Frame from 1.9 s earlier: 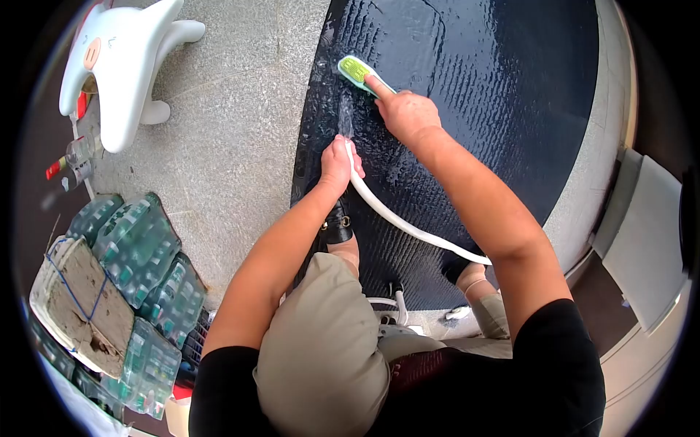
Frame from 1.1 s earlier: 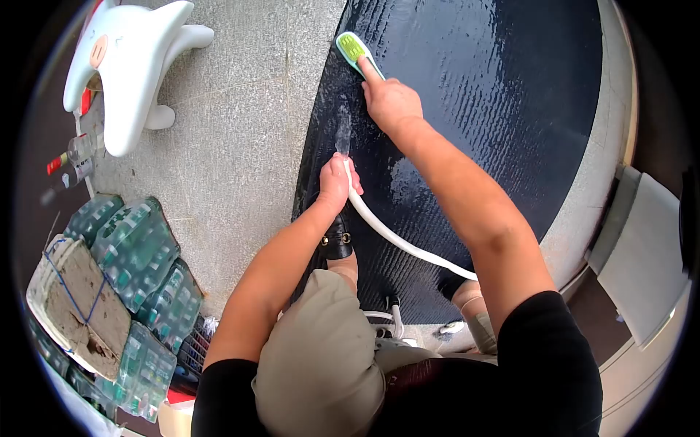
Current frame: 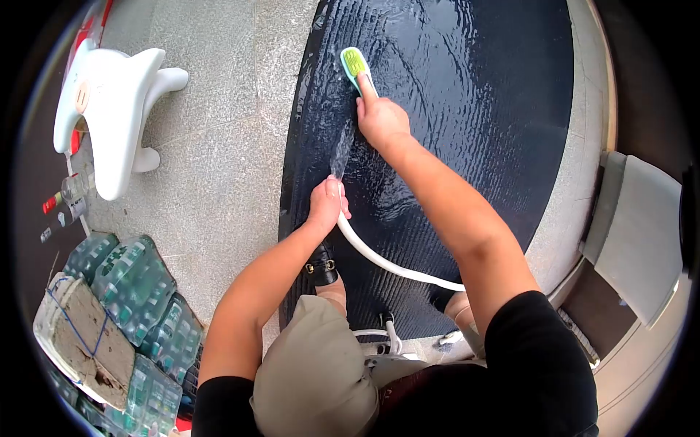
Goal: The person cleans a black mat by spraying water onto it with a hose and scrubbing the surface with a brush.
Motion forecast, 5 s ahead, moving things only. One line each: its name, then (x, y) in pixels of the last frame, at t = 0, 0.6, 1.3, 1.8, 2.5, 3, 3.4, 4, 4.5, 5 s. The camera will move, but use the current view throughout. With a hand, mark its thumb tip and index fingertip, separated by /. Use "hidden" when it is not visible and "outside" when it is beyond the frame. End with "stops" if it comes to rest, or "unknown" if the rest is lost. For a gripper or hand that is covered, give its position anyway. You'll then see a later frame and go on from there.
green scrub brush: (361, 78) (391, 116) (398, 190) (394, 242) (364, 217) (347, 197) (341, 208) (340, 147) (337, 200) (330, 204)
white water hose: (396, 270) (408, 277) (414, 301) (404, 311) (407, 303) (402, 298) (396, 293) (398, 294) stops
left hand: (332, 176)/(342, 192) (335, 181)/(344, 197) (352, 216)/(361, 231) (355, 235)/(365, 250) (343, 228)/(356, 240) (344, 227)/(359, 238) (336, 224)/(353, 229) (342, 227)/(355, 237) stops
right hand: (360, 104)/(363, 76) (393, 144)/(391, 115) (400, 214)/(400, 187) (394, 265)/(395, 240) (374, 241)/(365, 220) (355, 222)/(348, 197) (346, 236)/(338, 211) (343, 172)/(337, 148) (357, 215)/(334, 189) (351, 235)/(329, 214)

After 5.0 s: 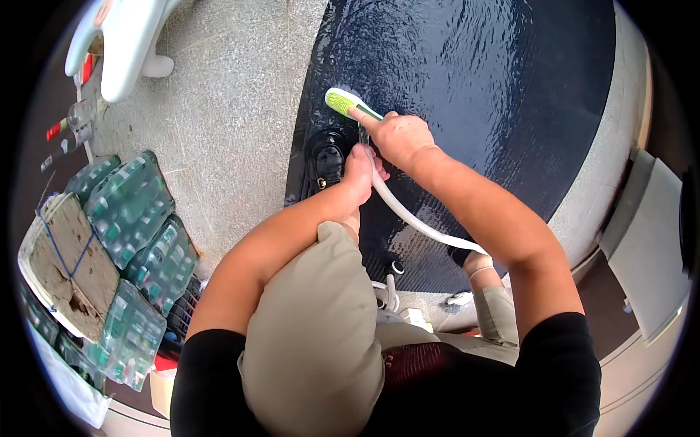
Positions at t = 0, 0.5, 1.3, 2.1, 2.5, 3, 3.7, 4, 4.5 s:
green scrub brush: (357, 109) (388, 70) (439, 100) (437, 198) (458, 134) (441, 115) (465, 112) (450, 170) (464, 121)
white water hose: (424, 229) (425, 230) (430, 252) (422, 265) (424, 269) (424, 267) (443, 265) (440, 251) (458, 241)
left hand: (366, 142)/(378, 153) (367, 144)/(375, 154) (384, 163)/(387, 174) (393, 175)/(394, 189) (389, 173)/(391, 189) (387, 174)/(390, 186) (414, 162)/(415, 176) (425, 147)/(427, 164) (424, 135)/(426, 149)
right hand: (375, 147)/(354, 121) (394, 104)/(384, 77) (428, 125)/(440, 101) (428, 221)/(441, 197) (446, 150)/(460, 130) (430, 134)/(440, 110) (454, 134)/(465, 114) (440, 195)/(451, 170) (451, 146)/(465, 123)

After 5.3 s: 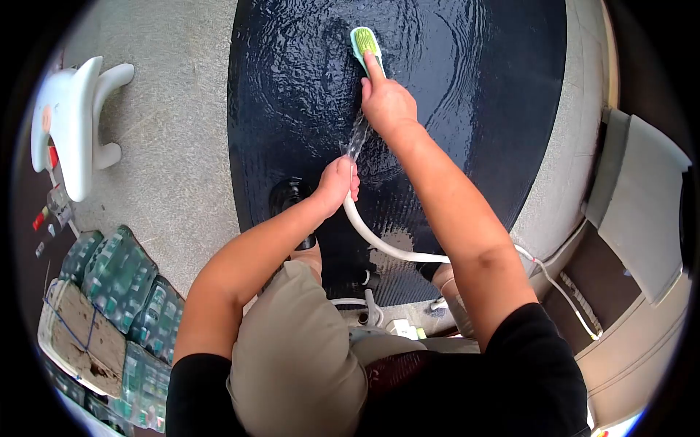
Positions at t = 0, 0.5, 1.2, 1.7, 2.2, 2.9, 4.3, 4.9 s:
green scrub brush: (371, 58) (391, 66) (384, 111) (378, 51) (380, 12) (400, 160) (445, 125) (448, 152)
white water hose: (409, 256) (406, 266) (408, 254) (409, 252) (407, 255) (400, 285) (415, 279) (418, 284)
left hand: (348, 161)/(355, 172) (348, 179)/(352, 188) (341, 159)/(348, 169) (332, 162)/(340, 172) (340, 166)/(346, 175) (352, 211)/(356, 218) (363, 196)/(366, 204) (368, 204)/(370, 213)
right hand: (366, 83)/(371, 56) (384, 88)/(390, 63) (377, 144)/(383, 109) (367, 75)/(380, 46) (372, 26)/(377, 4) (393, 184)/(401, 158) (434, 143)/(446, 123) (436, 169)/(451, 150)

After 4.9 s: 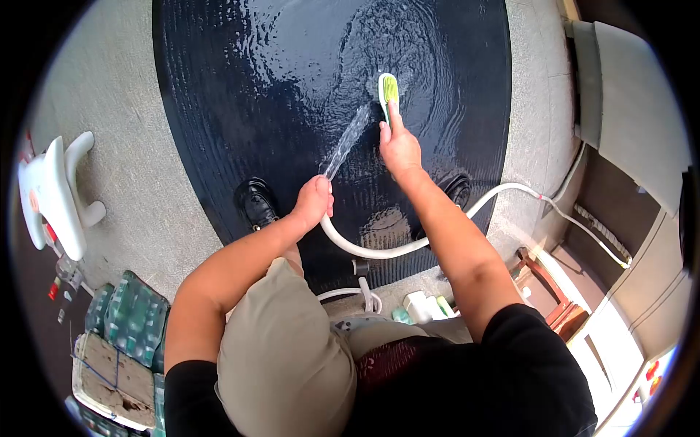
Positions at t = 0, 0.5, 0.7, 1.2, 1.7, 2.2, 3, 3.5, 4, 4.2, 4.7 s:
green scrub brush: (390, 105) (387, 57) (366, 130) (335, 94) (315, 77) (299, 53) outside outside (279, 13) outside outside
white water hose: (400, 250) (395, 230) (385, 227) (381, 210) (368, 188) (364, 180) (371, 193) (371, 190) (373, 196) stops
left hand: (324, 182)/(330, 191) (308, 148)/(316, 158) (303, 145)/(311, 154) (288, 133)/(297, 142) (269, 120)/(280, 127) (263, 117)/(275, 122) (278, 124)/(288, 129) (276, 123)/(287, 129) (280, 125)/(291, 133) stops
right hand: (383, 126)/(394, 102) (380, 77)/(390, 56) (361, 150)/(367, 122) (333, 125)/(334, 92) (313, 102)/(312, 70) (297, 82)/(298, 52) (281, 4)/outside (283, 19)/outside (287, 36)/(276, 13) (280, 20)/outside (286, 2)/outside

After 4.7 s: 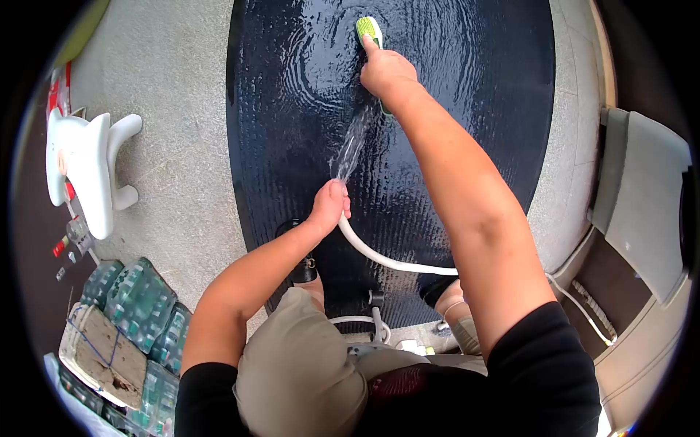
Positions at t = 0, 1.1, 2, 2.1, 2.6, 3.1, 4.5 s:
green scrub brush: (373, 44) (388, 142) (416, 106) (405, 163) (435, 114) (423, 57) (430, 114)
white water hose: (405, 267) (408, 274) (412, 293) (414, 293) (409, 291) (404, 278) (407, 256)
left hand: (338, 185)/(345, 194) (341, 193)/(347, 203) (359, 220)/(362, 230) (354, 223)/(358, 233) (349, 222)/(354, 230) (340, 203)/(346, 211) (345, 166)/(351, 179)
right hand: (372, 66)/(370, 36) (384, 168)/(387, 133) (405, 127)/(416, 101) (396, 188)/(405, 159) (422, 127)/(433, 107) (412, 61)/(421, 47) (402, 52)/(404, 49)

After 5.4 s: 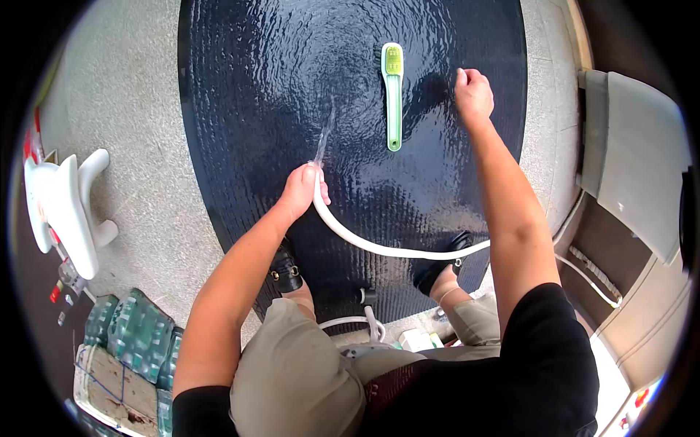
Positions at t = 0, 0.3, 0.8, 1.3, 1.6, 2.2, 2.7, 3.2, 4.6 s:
green scrub brush: (393, 94) (388, 84) (316, 87) (351, 98) (390, 213) (619, 367) (533, 320) (435, 245) (485, 133)
white water hose: (400, 252) (394, 252) (392, 250) (397, 252) (397, 269) (452, 310) (421, 311) (411, 290) (420, 282)
left hand: (312, 163)/(321, 177) (312, 165)/(320, 177) (309, 163)/(319, 175) (314, 169)/(322, 179) (325, 175)/(333, 185) (446, 216)/(438, 224) (357, 218)/(362, 227) (367, 176)/(367, 188) (388, 157)/(390, 167)
right hand: (457, 72)/(466, 72) (382, 110)/(396, 78) (318, 95)/(314, 68) (345, 100)/(348, 71) (385, 218)/(396, 187) (608, 343)/(628, 335) (521, 311)/(540, 299) (429, 250)/(420, 235) (461, 141)/(467, 120)

